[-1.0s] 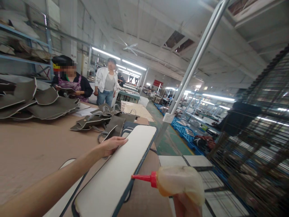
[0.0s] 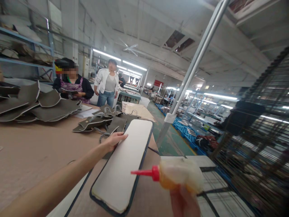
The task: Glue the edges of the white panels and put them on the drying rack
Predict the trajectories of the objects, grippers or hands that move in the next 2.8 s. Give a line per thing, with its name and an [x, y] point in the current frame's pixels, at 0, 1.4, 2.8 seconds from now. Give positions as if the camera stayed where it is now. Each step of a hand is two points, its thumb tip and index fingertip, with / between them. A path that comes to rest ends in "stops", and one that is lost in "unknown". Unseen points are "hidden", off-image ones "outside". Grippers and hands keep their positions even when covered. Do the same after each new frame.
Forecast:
glue squeeze bottle with red nozzle: [177, 174] hidden [173, 156]
white panel with dark edging: [124, 165] [130, 165] [129, 170]
left hand: [132, 137]/[130, 137] [135, 148]/[137, 139] [136, 149]/[141, 141]

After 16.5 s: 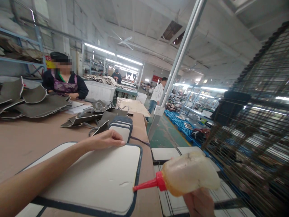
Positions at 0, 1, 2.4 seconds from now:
glue squeeze bottle with red nozzle: hidden [206, 180] [158, 154]
white panel with dark edging: [86, 177] [103, 183] [91, 175]
left hand: [127, 144]/[115, 149] [128, 142]/[124, 147] [104, 135]/[100, 141]

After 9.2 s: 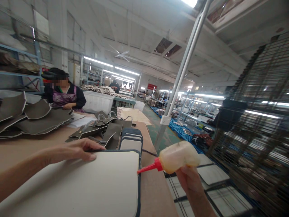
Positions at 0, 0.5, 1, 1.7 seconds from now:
glue squeeze bottle with red nozzle: [177, 157] [178, 165] [177, 167] [176, 172]
white panel with dark edging: [80, 184] [69, 191] [78, 186] [88, 181]
right hand: [182, 162]/[181, 144] [182, 171]/[177, 149] [180, 174]/[177, 155] [176, 177]/[189, 162]

